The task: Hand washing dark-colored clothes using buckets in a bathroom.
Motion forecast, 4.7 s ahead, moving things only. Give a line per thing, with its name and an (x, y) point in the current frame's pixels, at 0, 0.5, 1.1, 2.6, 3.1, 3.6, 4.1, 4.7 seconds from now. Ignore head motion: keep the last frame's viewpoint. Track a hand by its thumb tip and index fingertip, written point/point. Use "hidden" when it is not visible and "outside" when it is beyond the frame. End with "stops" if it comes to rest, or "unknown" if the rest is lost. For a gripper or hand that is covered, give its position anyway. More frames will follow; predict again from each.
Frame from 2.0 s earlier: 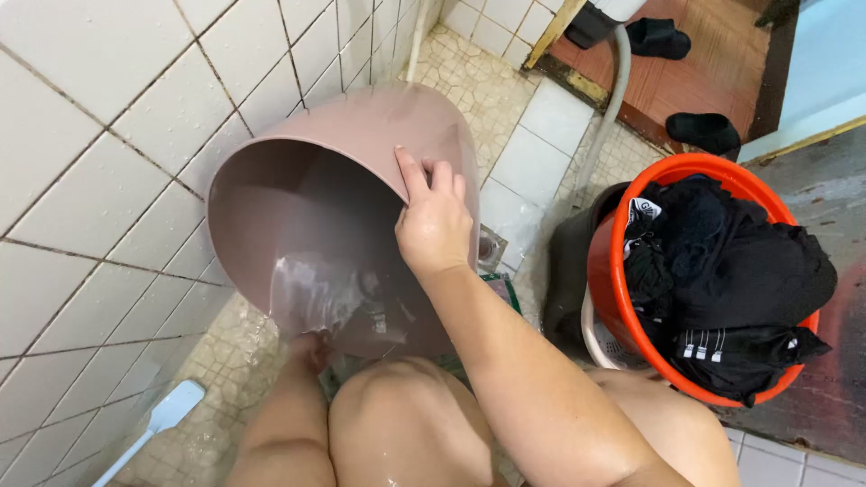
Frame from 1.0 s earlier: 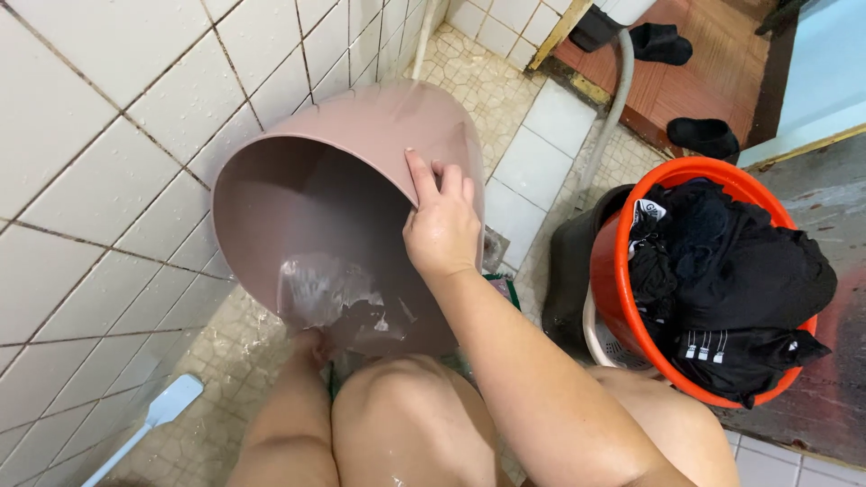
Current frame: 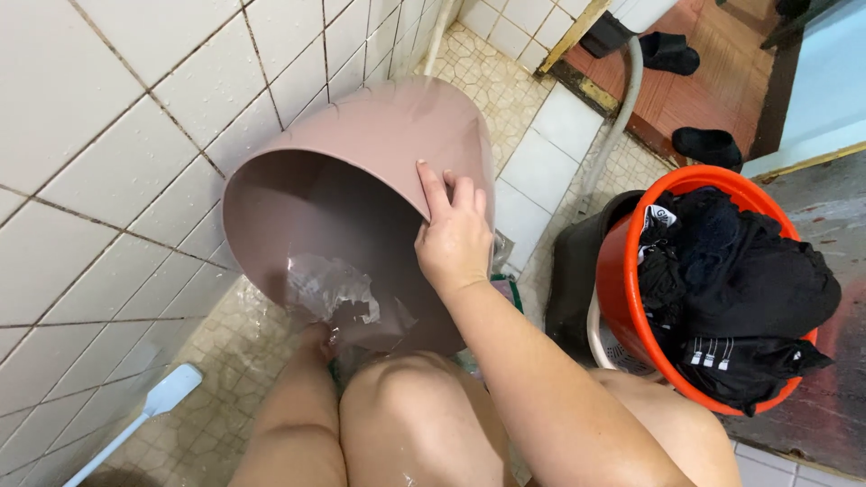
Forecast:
large pink plastic bucket: (360, 221) (357, 220) (357, 221) (370, 225) (374, 226) (361, 226) (363, 221) (384, 242)
left hand: (326, 325)/(326, 314) (328, 328)/(328, 317) (327, 323)/(327, 318) (343, 331)/(340, 321) (343, 339)/(344, 338) (343, 318)/(346, 321) (354, 195)/(377, 193) (456, 234)/(459, 227)
right hand: (434, 228)/(422, 164) (433, 237)/(416, 173) (429, 247)/(413, 183) (441, 261)/(410, 204) (417, 262)/(382, 208) (404, 263)/(368, 208) (393, 251)/(387, 201) (488, 277)/(438, 298)

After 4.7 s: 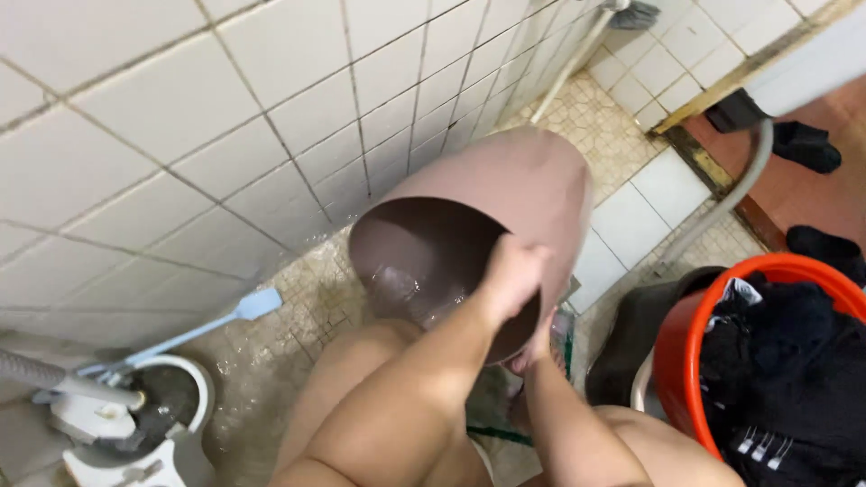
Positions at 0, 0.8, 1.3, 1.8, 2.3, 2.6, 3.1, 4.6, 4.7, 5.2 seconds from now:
large pink plastic bucket: (474, 237) (534, 192) (566, 187) (586, 184) (620, 177) (527, 203) (534, 195) (500, 191) (471, 201) (455, 202)
left hand: (547, 248)/(550, 243) (616, 236)/(620, 224) (620, 245)/(627, 232) (589, 254)/(605, 241) (576, 244)/(592, 234) (579, 213)/(588, 212) (645, 23)/outside (543, 182)/(547, 176) (547, 185)/(550, 178) (533, 188)/(539, 176)
right hand: (556, 301)/(499, 306) (584, 291)/(551, 282) (594, 286)/(574, 274) (622, 293)/(583, 268) (653, 307)/(609, 287) (525, 313)/(613, 262) (583, 274)/(598, 264) (578, 298)/(578, 290) (562, 325)/(561, 317) (535, 346)/(542, 338)

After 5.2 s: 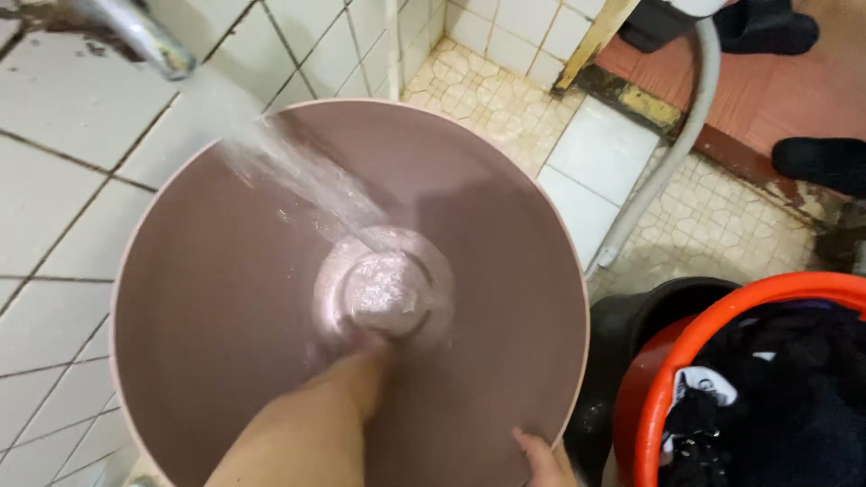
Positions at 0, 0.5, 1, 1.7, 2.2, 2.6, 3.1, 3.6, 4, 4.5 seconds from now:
large pink plastic bucket: (352, 304) (359, 305) (366, 281) (360, 346) (354, 381) (246, 485) outside (352, 436) (417, 364) (365, 286)
left hand: (435, 246)/(439, 224) (502, 208)/(501, 179) (565, 263)/(561, 229) (183, 368)/(180, 309) outside/(343, 408) outside outside outside/(576, 486) (216, 373)/(251, 290) (304, 377)/(208, 368)
right hand: (512, 453)/(520, 433) (570, 389)/(549, 384) (559, 367)/(536, 343) (558, 353)/(555, 328) (504, 368)/(507, 360) (442, 391)/(444, 369) outside (503, 422)/(498, 399) (524, 380)/(518, 372) (509, 345)/(514, 328)

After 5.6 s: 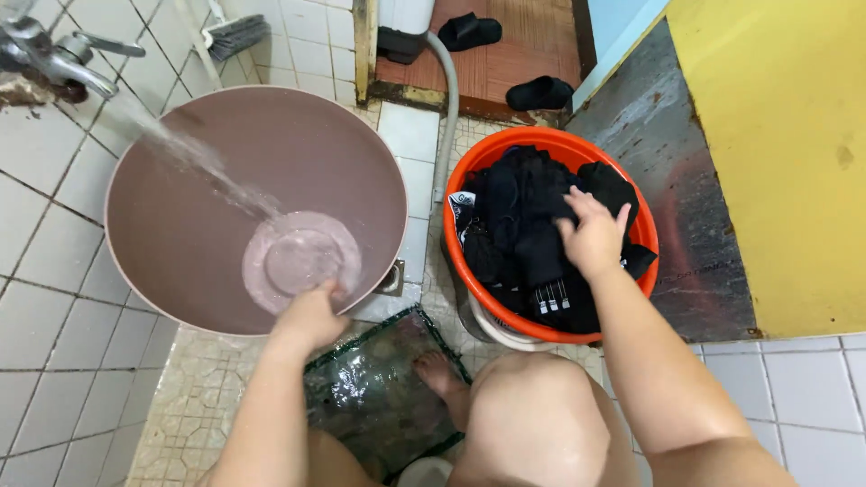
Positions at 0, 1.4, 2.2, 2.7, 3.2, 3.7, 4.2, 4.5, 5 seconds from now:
large pink plastic bucket: (257, 211) (269, 211) (269, 211) (269, 211) (269, 211) (272, 217) (275, 217) (282, 240) (270, 246)
black stretchy garment: (552, 227) (326, 146) (301, 255) (309, 224) (355, 267) (283, 193) (294, 269) stops
small dark navy garment: (507, 203) (507, 203) (507, 203) (507, 203) (507, 203) (507, 203) (507, 203) (507, 203) (516, 183)
left hand: (347, 322)/(345, 285) (154, 256)/(195, 221) (259, 240)/(290, 218) (214, 264)/(208, 243) (251, 268)/(214, 254) (209, 324)/(157, 303) (196, 331)/(161, 292) (222, 298)/(139, 276) (380, 293)/(370, 269)
right hand: (555, 222)/(567, 192) outside (330, 263)/(326, 243) (418, 161)/(414, 153) (366, 238)/(360, 221) (252, 170)/(250, 138) (344, 312)/(354, 305) (344, 346)/(349, 340) (517, 203)/(537, 186)

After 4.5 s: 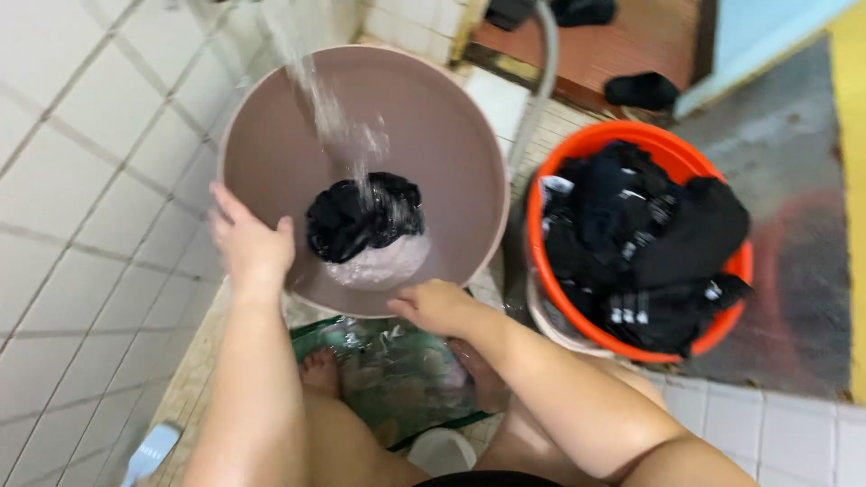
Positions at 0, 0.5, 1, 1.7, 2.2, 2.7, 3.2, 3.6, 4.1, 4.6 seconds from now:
small dark navy garment: (605, 200) (613, 174) (442, 193) (387, 194) (327, 220) stops
black sock: hidden hidden hidden hidden (606, 205) (612, 229) (643, 153) (429, 154) (428, 204) hidden
left hand: (289, 228)/(218, 189) (441, 257)/(433, 230) (382, 193)/(378, 190) (381, 228)/(363, 196) (362, 203)/(340, 174) (402, 225)/(392, 209) (438, 224)/(432, 203) (346, 163)/(358, 152) (355, 185)/(360, 178) (399, 208)/(399, 200)
right hand: (397, 301)/(400, 295) (599, 195)/(624, 182) (471, 173)/(474, 168) (388, 177)/(385, 162) (410, 172)/(412, 129) (573, 229)/(602, 210) (651, 146)/(665, 138) (496, 153)/(505, 129) (415, 180)/(424, 168) (609, 200)/(686, 170)

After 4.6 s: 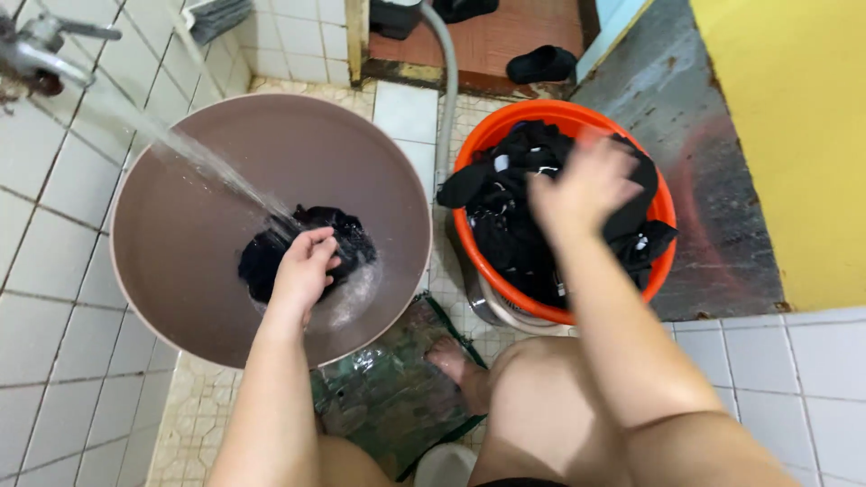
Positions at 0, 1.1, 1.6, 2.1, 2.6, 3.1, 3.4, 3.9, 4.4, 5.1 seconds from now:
black underwear: (628, 183) (373, 155) (333, 217) (290, 175) (286, 260) (286, 260) (286, 260) (286, 260) hidden hidden
navy blue underwear: hidden (607, 198) (607, 198) (607, 198) (607, 198) (620, 183) (675, 114) (375, 193) (310, 257) (300, 254)
left hand: (332, 242)/(333, 233) (327, 216)/(314, 195) (270, 266)/(269, 271) (180, 233)/(193, 231) (305, 243)/(295, 227) (382, 242)/(376, 232) (382, 232)/(379, 221) (317, 214)/(314, 207) (251, 236)/(250, 242) (335, 252)/(315, 233)
right hand: (532, 183)/(591, 138) (421, 72)/(410, 86) (397, 84)/(397, 110) (312, 11)/(313, 38) (322, 251)/(315, 209) (606, 185)/(629, 166) (713, 106)/(704, 87) (455, 135)/(444, 148) (368, 174)/(375, 173) (543, 208)/(550, 172)

